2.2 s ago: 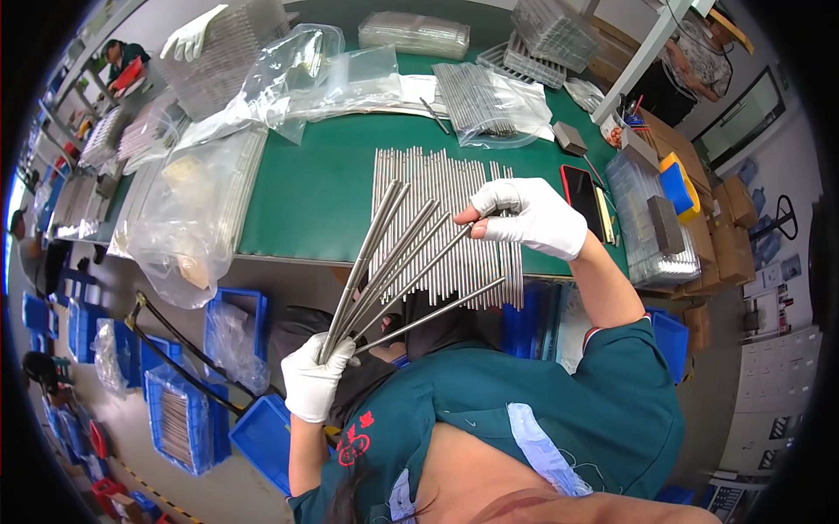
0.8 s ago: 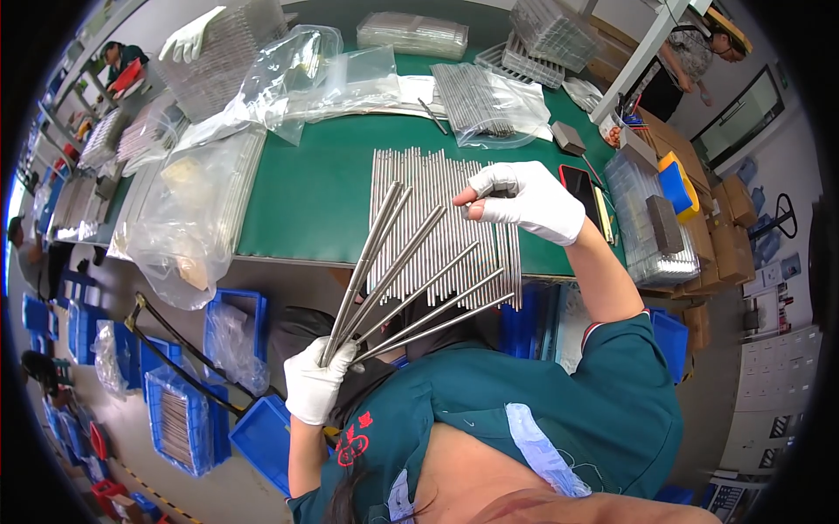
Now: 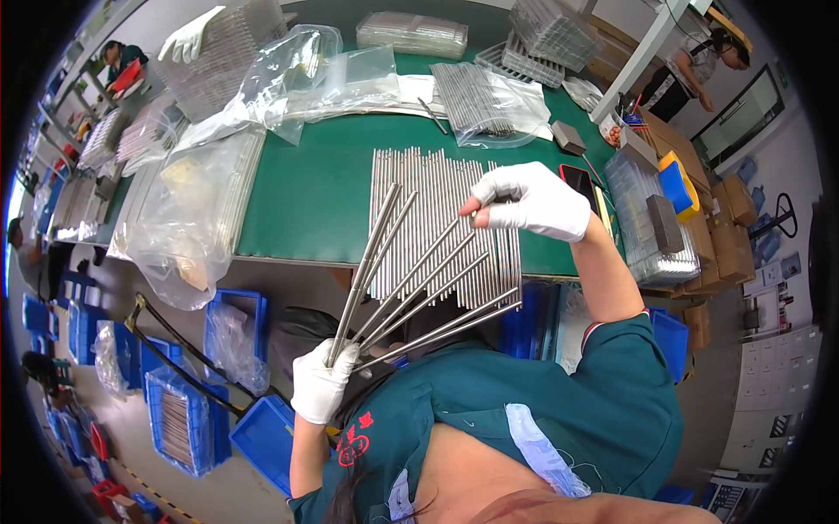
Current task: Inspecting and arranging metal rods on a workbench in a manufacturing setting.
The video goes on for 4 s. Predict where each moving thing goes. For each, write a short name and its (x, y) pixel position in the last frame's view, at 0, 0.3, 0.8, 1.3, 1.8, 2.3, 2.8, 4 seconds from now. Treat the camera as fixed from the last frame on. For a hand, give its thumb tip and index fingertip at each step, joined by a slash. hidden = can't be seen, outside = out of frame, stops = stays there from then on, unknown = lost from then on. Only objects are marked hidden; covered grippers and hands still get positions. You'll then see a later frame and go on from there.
bundle of metal rods: (400, 288) (407, 290) (422, 298) (428, 303) (432, 302) (435, 305) (441, 311) (302, 268)
left hand: (355, 348)/(353, 349) (358, 348)/(354, 350) (370, 353)/(372, 357) (372, 352)/(378, 353) (375, 351)/(387, 343) (376, 352)/(390, 348) (377, 352)/(392, 351) (278, 319)/(301, 325)
right hand: (479, 229)/(468, 215) (474, 232)/(463, 219) (471, 204)/(457, 189) (468, 226)/(457, 211) (454, 204)/(439, 191) (455, 216)/(440, 201) (459, 215)/(448, 202) outside

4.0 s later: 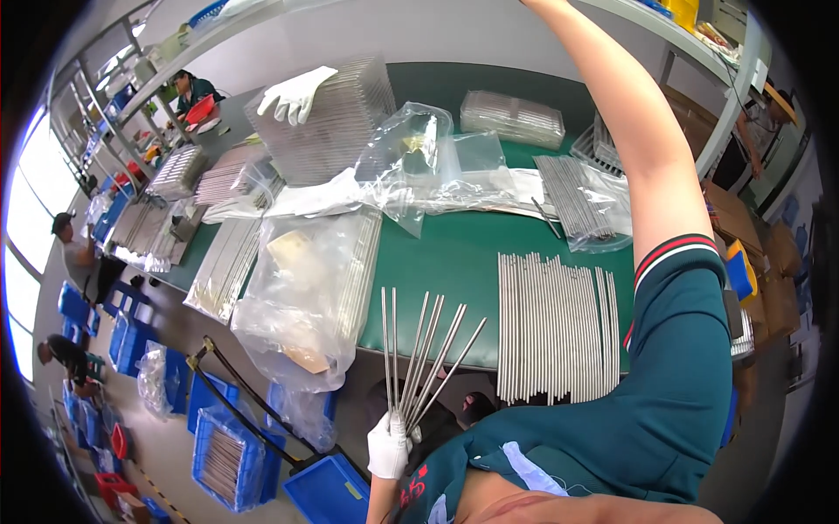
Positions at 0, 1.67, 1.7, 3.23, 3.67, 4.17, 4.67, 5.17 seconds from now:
bundle of metal rods: (419, 362) (469, 271) (470, 277) (444, 306) (465, 321) hidden hidden hidden
row of metal rods: (556, 327) (556, 327) (556, 327) (547, 332) (542, 333) (536, 333) stops
left hand: (396, 409)/(413, 412) (463, 339)/(432, 302) (462, 337)/(432, 302) (464, 326)/(433, 295) (466, 319)/(464, 298) (467, 327)/(463, 308) (492, 419)/(492, 362) (526, 417)/(532, 363)
right hand: outside (448, 246)/(442, 271) (449, 250)/(444, 274) (559, 367)/(548, 327) (576, 364)/(568, 324) (559, 364)/(550, 322) (469, 202)/(443, 222) (513, 213)/(477, 231)

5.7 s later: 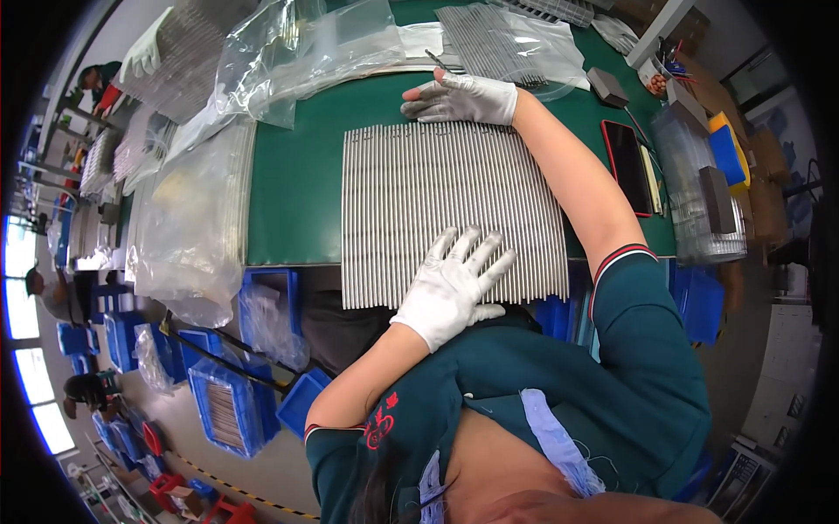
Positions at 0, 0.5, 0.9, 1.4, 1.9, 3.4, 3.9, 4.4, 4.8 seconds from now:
left hand: (502, 309)/(509, 252) (533, 307)/(554, 259) (571, 306)/(592, 269) (499, 313)/(506, 253) (443, 318)/(435, 247) (428, 277)/(396, 202) (429, 276)/(402, 203) (388, 265)/(346, 206) (471, 292)/(465, 214)
right hand: (438, 68)/(407, 98) (473, 71)/(445, 96) (514, 74)/(488, 93) (520, 68)/(494, 74) (593, 81)/(554, 78) (602, 96)/(570, 94) (593, 98)/(566, 96) (599, 98)/(572, 97) (601, 99)/(581, 98)

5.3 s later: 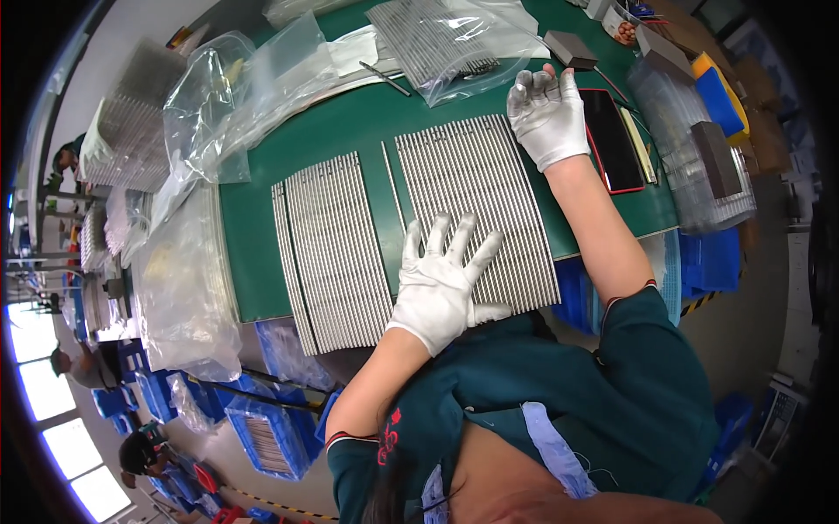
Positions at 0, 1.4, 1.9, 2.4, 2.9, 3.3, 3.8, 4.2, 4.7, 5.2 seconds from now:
row of metal rods: (417, 232) (399, 232) (396, 239) (398, 237) (396, 239) (397, 237) (397, 237) (397, 243) (394, 241) (392, 229)
single metal rod: hidden hidden hidden hidden hidden hidden hidden hidden (445, 230) (215, 395)
left hand: (502, 309)/(495, 233) (394, 350)/(349, 304) (459, 330)/(441, 262) (483, 326)/(479, 262) (531, 312)/(541, 261) (486, 293)/(460, 226) (458, 320)/(467, 282) (461, 330)/(465, 294) (467, 330)/(472, 309) (250, 491)/(240, 476)
right hand: (570, 72)/(547, 73) (551, 60)/(518, 68) (530, 60)/(496, 75) (523, 60)/(488, 77) (520, 60)/(486, 77) (517, 62)/(484, 79) (436, 137)/(433, 115) (427, 186)/(417, 138) (429, 174)/(421, 133) (449, 127)/(442, 97)

